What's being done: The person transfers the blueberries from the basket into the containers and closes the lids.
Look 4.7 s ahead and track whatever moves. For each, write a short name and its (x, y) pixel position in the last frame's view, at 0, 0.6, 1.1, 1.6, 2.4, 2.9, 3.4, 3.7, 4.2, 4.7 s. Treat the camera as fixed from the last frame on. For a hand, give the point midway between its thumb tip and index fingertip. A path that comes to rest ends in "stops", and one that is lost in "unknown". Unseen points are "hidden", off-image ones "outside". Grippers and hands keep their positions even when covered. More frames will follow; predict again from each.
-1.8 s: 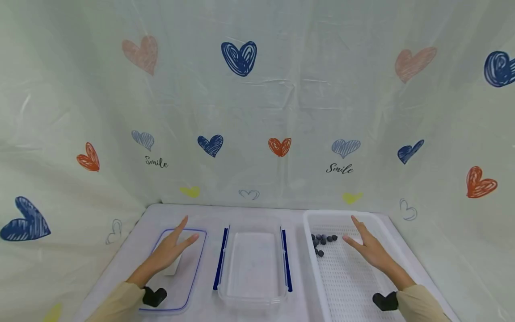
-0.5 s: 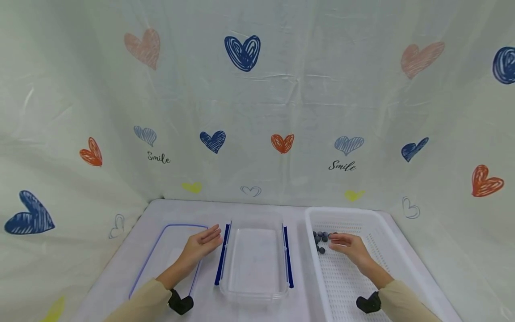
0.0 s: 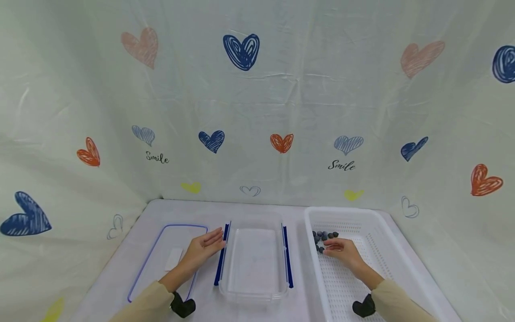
blueberry: (318, 248) (318, 248) (319, 248) (320, 247) (326, 242) (325, 235) (325, 230) (325, 224) (317, 218) (306, 213)
right hand: (323, 250) (320, 252) (320, 253) (320, 251) (326, 246) (327, 238) (327, 232) (326, 227) (318, 219) (306, 215)

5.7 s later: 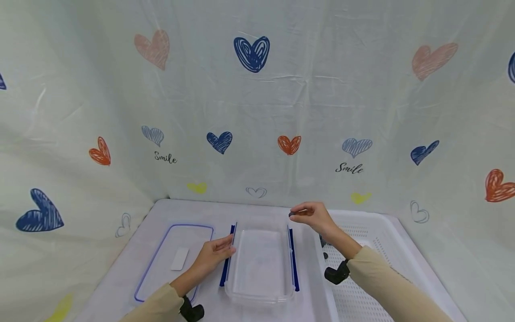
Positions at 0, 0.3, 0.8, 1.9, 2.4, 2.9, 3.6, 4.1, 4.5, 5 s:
blueberry: (291, 214) (285, 216) (278, 223) (241, 245) stops
right hand: (289, 216) (284, 219) (276, 225) (268, 237) (276, 228) (290, 220) (314, 223) (323, 234) (325, 246) (324, 255)

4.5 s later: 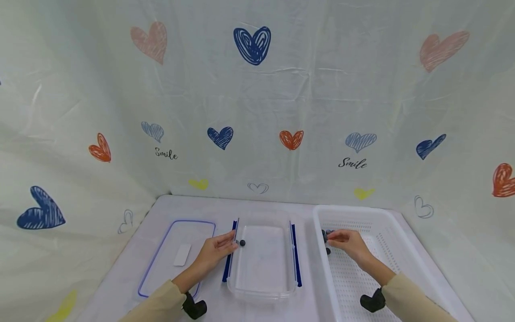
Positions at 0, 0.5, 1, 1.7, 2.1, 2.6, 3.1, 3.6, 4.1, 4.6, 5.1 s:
blueberry: (328, 250) (328, 250) (328, 250) (328, 245) (330, 235) (330, 220) (322, 211) (307, 207) (293, 210) (283, 219) (277, 225)
right hand: (328, 243) (327, 251) (326, 254) (327, 248) (330, 238) (330, 223) (321, 213) (306, 208) (292, 212) (281, 221) (275, 228)

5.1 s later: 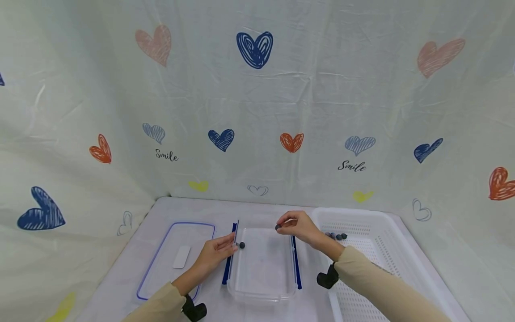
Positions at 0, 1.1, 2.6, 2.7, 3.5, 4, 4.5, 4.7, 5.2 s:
blueberry: (278, 227) (286, 290) stops
right hand: (276, 230) (288, 220) (337, 220) (338, 221) (343, 228) (346, 233) stops

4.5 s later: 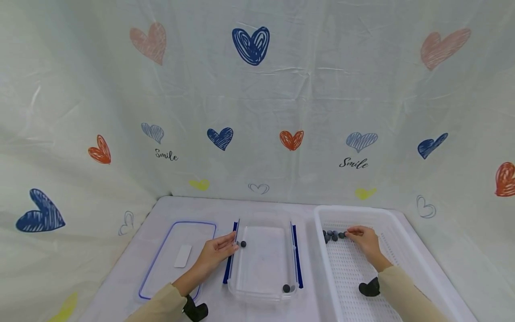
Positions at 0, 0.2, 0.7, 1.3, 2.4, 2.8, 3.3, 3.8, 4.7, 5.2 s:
blueberry: (345, 234) (345, 234) (347, 233) (348, 233) (343, 228) (337, 224) (318, 222) (300, 223) (283, 230) (275, 238)
right hand: (347, 235) (347, 235) (349, 235) (349, 234) (344, 228) (338, 225) (318, 222) (299, 223) (282, 231) (273, 239)

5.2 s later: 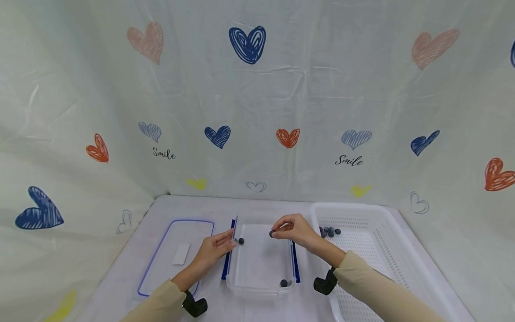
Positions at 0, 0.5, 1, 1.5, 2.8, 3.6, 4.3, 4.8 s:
blueberry: (272, 233) (272, 295) stops
right hand: (271, 235) (275, 230) (289, 219) (310, 215) (335, 220) (340, 228) (339, 231) (337, 233)

